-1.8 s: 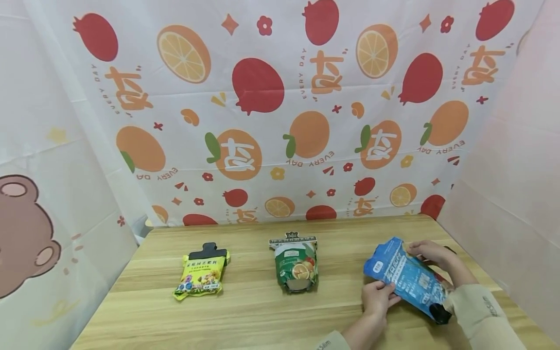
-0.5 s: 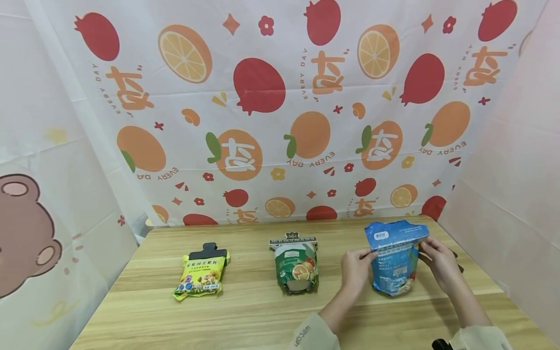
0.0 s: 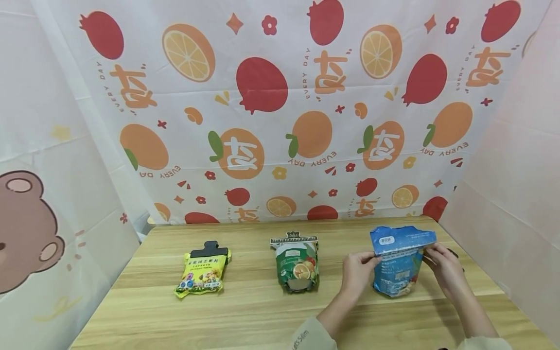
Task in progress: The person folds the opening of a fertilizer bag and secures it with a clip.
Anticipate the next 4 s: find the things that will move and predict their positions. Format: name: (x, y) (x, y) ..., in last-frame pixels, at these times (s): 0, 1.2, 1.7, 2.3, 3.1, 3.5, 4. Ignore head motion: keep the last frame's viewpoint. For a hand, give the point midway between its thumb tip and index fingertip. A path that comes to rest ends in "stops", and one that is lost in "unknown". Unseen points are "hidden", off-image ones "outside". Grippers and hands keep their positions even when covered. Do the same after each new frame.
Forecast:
blue fertilizer bag: (399, 260) (401, 261) (397, 263) (397, 271) (401, 271) (400, 271) (395, 264)
left hand: (368, 258) (371, 256) (367, 244) (376, 256) (376, 268) (368, 268) (361, 259)
right hand: (412, 248) (417, 242) (398, 248) (396, 252) (415, 249) (413, 247) (409, 242)

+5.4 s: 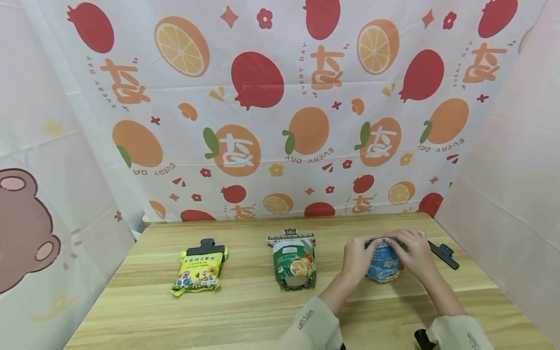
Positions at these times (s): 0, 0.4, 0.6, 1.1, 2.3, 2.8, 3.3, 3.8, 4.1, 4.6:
right hand: (373, 242) (372, 240) (373, 241) (382, 238) (396, 236) (407, 236) (412, 237) (399, 234) (380, 241) (378, 241)

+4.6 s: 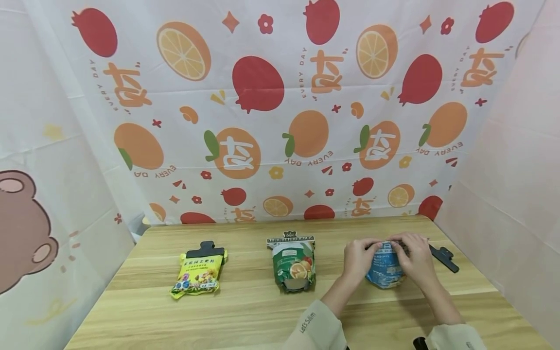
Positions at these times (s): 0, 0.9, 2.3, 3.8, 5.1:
black bag clip: (444, 258) (444, 258) (444, 258) (441, 257) (411, 221)
right hand: (377, 243) (383, 246) (436, 207) (427, 252) (401, 221)

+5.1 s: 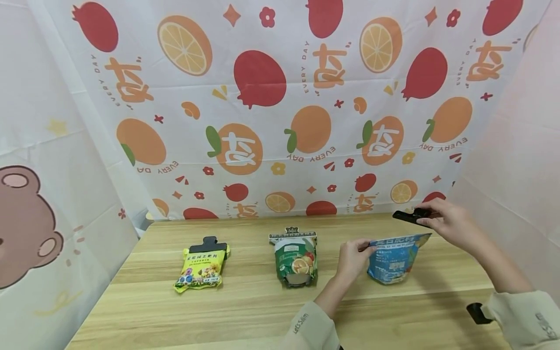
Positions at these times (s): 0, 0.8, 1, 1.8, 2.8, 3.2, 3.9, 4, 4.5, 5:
blue fertilizer bag: (395, 259) (393, 260) (393, 260) (392, 262) (395, 260) (393, 259) (388, 251) (387, 251) (383, 251) (383, 255)
black bag clip: (413, 217) (401, 232) (401, 232) (396, 237) (401, 237) (401, 236) (385, 221) (384, 220) (377, 224) (375, 232)
left hand: (364, 245) (363, 245) (363, 245) (363, 245) (365, 261) stops
right hand: (403, 217) (394, 233) (392, 232) (386, 238) unknown

